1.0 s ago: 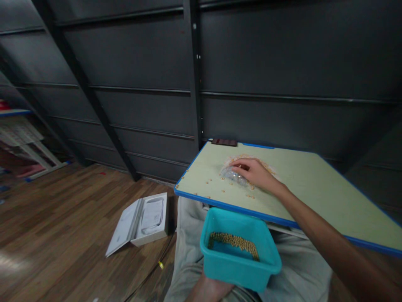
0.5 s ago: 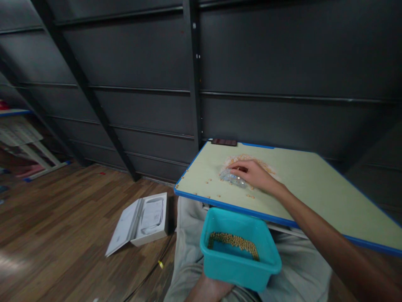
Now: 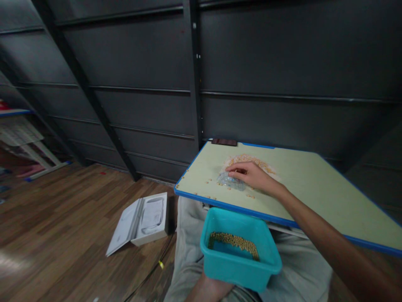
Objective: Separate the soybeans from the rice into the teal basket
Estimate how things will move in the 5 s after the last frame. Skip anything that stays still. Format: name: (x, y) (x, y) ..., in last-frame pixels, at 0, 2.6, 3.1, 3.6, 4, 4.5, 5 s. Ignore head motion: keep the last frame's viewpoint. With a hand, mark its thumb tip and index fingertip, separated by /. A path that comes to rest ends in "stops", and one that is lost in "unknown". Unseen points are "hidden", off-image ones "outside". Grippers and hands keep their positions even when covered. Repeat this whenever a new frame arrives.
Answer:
clear plastic lid: (232, 180) (238, 182) (239, 167) (239, 170) (239, 171) stops
right hand: (229, 174)/(224, 174) (237, 179)/(231, 179) (244, 163)/(236, 160) (242, 165)/(234, 163) (241, 166)/(233, 166) (240, 166)/(232, 166) (237, 167)/(230, 167)

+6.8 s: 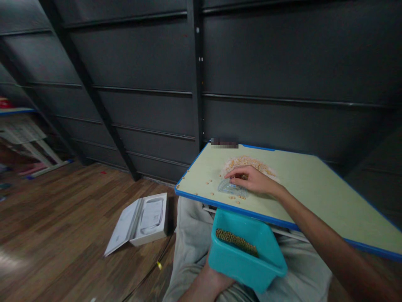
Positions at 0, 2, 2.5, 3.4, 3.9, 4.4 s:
clear plastic lid: (232, 188) (234, 199) (234, 177) (239, 167) (238, 169) (238, 171)
left hand: (236, 231)/(247, 231) (239, 238)/(249, 238) (236, 233)/(248, 234) stops
right hand: (231, 181)/(225, 180) (232, 195)/(228, 191) (235, 175)/(229, 174) (245, 163)/(238, 160) (243, 165)/(236, 162) (242, 166)/(236, 163)

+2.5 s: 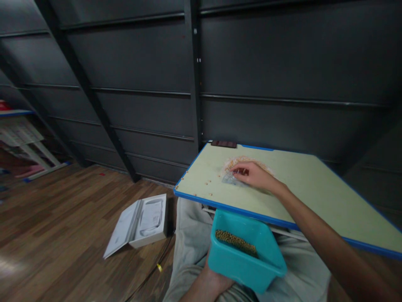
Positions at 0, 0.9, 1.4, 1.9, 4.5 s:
clear plastic lid: (232, 177) (237, 167) (237, 169) (237, 171) (229, 190)
right hand: (234, 175)/(228, 174) (243, 164)/(237, 160) (242, 165)/(235, 162) (241, 166)/(234, 163) (228, 186)/(223, 183)

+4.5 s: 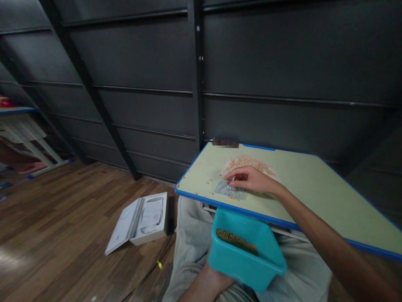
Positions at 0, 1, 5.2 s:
teal plastic basket: (246, 250) (245, 250) (190, 218)
clear plastic lid: (230, 190) (230, 197) (197, 169)
left hand: (236, 229)/(245, 230) (236, 233)/(244, 234) (185, 212)/(189, 210)
right hand: (230, 185)/(224, 182) (230, 195)/(226, 190) (200, 168)/(192, 167)

